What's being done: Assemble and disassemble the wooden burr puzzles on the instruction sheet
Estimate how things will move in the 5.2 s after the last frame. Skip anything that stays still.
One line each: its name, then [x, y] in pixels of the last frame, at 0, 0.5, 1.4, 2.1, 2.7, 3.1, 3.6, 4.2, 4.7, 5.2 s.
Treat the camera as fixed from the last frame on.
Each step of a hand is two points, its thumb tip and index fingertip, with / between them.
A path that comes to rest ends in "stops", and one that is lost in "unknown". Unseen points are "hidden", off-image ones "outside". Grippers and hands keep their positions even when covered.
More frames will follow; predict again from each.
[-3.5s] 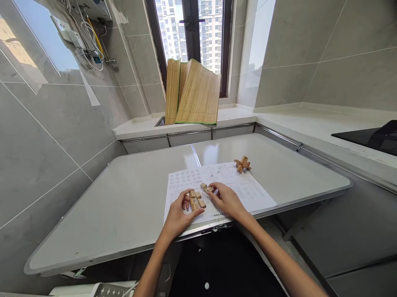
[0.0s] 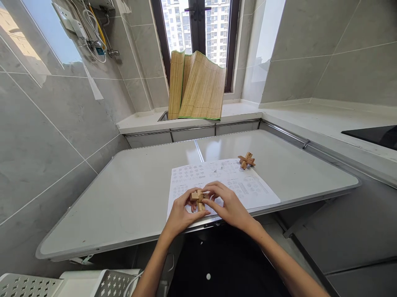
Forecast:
light wooden block burr puzzle: [198, 199] [200, 201] [251, 170] [247, 168] stops
brown wooden cross puzzle: [247, 161] [247, 161] [247, 161] [247, 161] [247, 161] [247, 161] [244, 160] [215, 150] [201, 164] [200, 168]
left hand: [209, 212]/[201, 191] [208, 215]/[203, 191] [204, 205]/[205, 198] [205, 176]/[205, 179] [190, 166]/[187, 163] [192, 161]/[190, 158] [198, 159]/[196, 163] [200, 162]/[196, 165] [201, 165]/[198, 158] [202, 170]/[199, 160]
right hand: [206, 199]/[200, 194] [205, 197]/[205, 207] [252, 174]/[258, 173] [238, 189]/[237, 190] [234, 185]/[232, 187] [229, 173]/[228, 177] [249, 155]/[253, 162] [220, 143]/[222, 156] [207, 157]/[208, 168] [204, 163]/[206, 172]

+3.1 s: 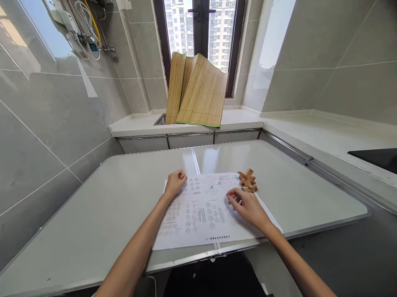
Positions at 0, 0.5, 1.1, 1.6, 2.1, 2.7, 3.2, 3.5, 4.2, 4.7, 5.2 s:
brown wooden cross puzzle: [246, 177] [245, 178] [215, 166] [199, 181] [198, 186] [198, 185] [197, 186] [197, 188] [196, 190] [197, 190] [197, 186]
left hand: [189, 175]/[187, 171] [195, 175]/[193, 179] [197, 180]/[193, 182] [199, 185]/[196, 173] [200, 191]/[197, 176] [200, 187]/[198, 175] [197, 183]/[196, 174] [199, 187]/[196, 176] [199, 192]/[196, 175] [198, 188]/[197, 172] [198, 186]/[197, 172]
right hand: [230, 196]/[229, 199] [252, 174]/[256, 181] [221, 161]/[223, 174] [206, 175]/[206, 186] [203, 182]/[204, 191] [201, 180]/[200, 190] [200, 183]/[197, 193] [200, 184]/[199, 194] [200, 185]/[200, 194] [200, 185]/[198, 192] [202, 182]/[201, 192]

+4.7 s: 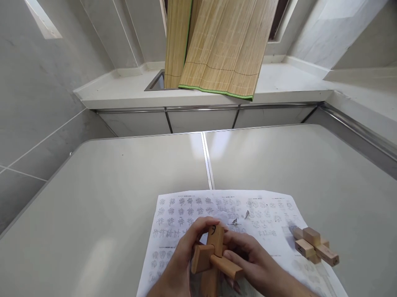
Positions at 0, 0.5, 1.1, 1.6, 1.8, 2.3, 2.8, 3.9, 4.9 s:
brown wooden cross puzzle: [213, 259] [214, 245] [213, 240] [211, 241] [210, 237] [214, 239] [211, 240] hidden hidden
brown notched wooden slat: hidden hidden hidden hidden hidden hidden hidden [227, 219] [218, 221]
left hand: outside/[216, 224] outside/[215, 216] outside/[215, 215] [225, 288]/[205, 214] [228, 270]/[208, 212] [227, 270]/[214, 216] [224, 261]/[207, 210] [210, 238]/[196, 206] [210, 240]/[201, 205]
right hand: [221, 253]/[214, 257] [227, 246]/[220, 254] [225, 240]/[221, 249] [224, 238]/[217, 243] [229, 249]/[222, 227] [230, 235]/[224, 237] [229, 254]/[223, 234] [225, 235]/[235, 209] [229, 230]/[219, 218]

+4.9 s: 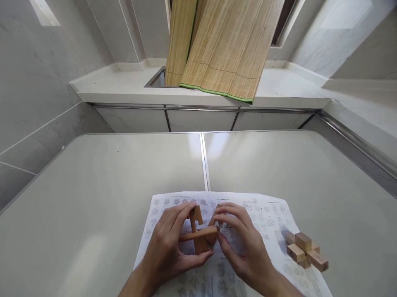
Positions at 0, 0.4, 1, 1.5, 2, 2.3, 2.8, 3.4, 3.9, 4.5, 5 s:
brown notched wooden slat: [213, 224] [216, 221] [216, 221] [216, 221] [216, 221] [216, 221] [216, 221] [216, 221] [216, 221] [216, 221] [209, 232]
brown notched wooden slat: [198, 228] [199, 225] [197, 221] [207, 212] [209, 217] [210, 219] [198, 223] [193, 233] [195, 231] [198, 232] [197, 235]
brown wooden slat with oval slot: [198, 234] [200, 236] [197, 241] [212, 235] [208, 237] [210, 234] [213, 248] [221, 235] [230, 235] [229, 234] [221, 244]
left hand: [204, 243]/[197, 207] [206, 246]/[199, 208] [206, 241]/[198, 204] [198, 236]/[209, 231] [200, 235]/[209, 238] [201, 236]/[213, 233] [199, 236]/[210, 230] [193, 224]/[194, 219] [194, 224]/[194, 205] [195, 224]/[197, 208] [204, 236]/[204, 214]
right hand: [223, 233]/[215, 222] [216, 238]/[208, 236] [218, 241]/[207, 241] [221, 237]/[215, 234] [219, 238]/[216, 236] [220, 237]/[216, 234] [228, 241]/[222, 237] [230, 218]/[226, 218] [232, 212]/[227, 215] [231, 214]/[224, 207] [224, 224]/[213, 214]

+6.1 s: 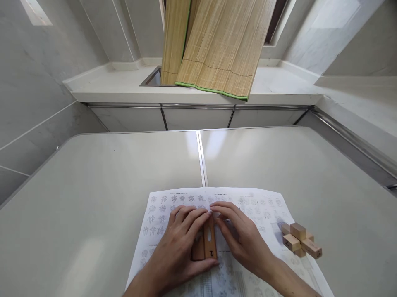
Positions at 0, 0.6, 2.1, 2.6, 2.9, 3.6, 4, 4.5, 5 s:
light wooden block burr puzzle: [300, 240] [300, 240] [296, 242] [287, 237] [271, 232] [227, 221] [218, 221] [210, 227] [208, 226]
brown notched wooden slat: [198, 244] [163, 212] [157, 208] stops
brown wooden slat with oval slot: [210, 238] [172, 203] [166, 200] stops
left hand: [214, 258]/[214, 214] [177, 210]/[170, 188] [204, 229]/[211, 223] [198, 204]/[203, 204] [197, 227]/[205, 224] [196, 215]/[202, 217] [199, 214]/[200, 209] [213, 240]/[212, 208] [212, 247]/[206, 207]
right hand: [222, 220]/[210, 212] [223, 221]/[212, 216] [280, 241]/[274, 220] [267, 232]/[264, 212] [252, 230]/[249, 211] [215, 223]/[215, 209] [210, 230]/[210, 204] [210, 243]/[210, 211] [215, 227]/[215, 236]

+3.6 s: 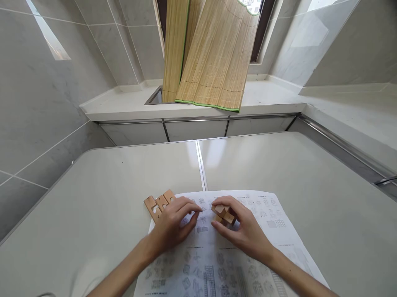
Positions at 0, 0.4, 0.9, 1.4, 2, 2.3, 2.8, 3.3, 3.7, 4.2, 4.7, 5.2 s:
light wooden block burr puzzle: [223, 215] [215, 215] [208, 221] [207, 219] [206, 223] [204, 220] [205, 222] [205, 226] [206, 225] [206, 223] [200, 219] [192, 209]
left hand: [197, 214]/[203, 215] [200, 212]/[201, 209] [213, 235]/[211, 207] [212, 241]/[205, 205] [214, 249]/[202, 208] [213, 242]/[200, 206] [214, 244]/[202, 208] [218, 258]/[207, 214] [217, 257]/[206, 214] [210, 242]/[207, 231] [200, 228]/[200, 221] [187, 208]/[190, 207]
right hand: [214, 220]/[214, 208] [210, 227]/[209, 203] [211, 239]/[208, 208] [214, 222]/[215, 232] [213, 237]/[213, 235] [217, 233]/[212, 228] [216, 230]/[214, 230] [224, 239]/[205, 216] [221, 238]/[205, 218] [220, 238]/[207, 216] [219, 231]/[209, 213] [215, 226]/[212, 207]

